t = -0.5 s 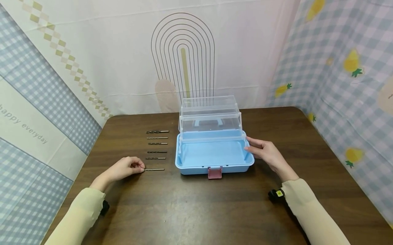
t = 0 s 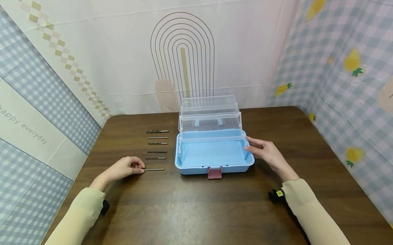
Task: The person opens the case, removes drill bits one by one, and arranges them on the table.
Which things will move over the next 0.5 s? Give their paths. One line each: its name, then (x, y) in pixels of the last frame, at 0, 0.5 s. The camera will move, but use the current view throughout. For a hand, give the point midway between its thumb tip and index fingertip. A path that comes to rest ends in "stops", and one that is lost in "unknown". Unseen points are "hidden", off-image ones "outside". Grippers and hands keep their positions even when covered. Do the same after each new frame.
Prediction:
left hand: (146, 170) (147, 158)

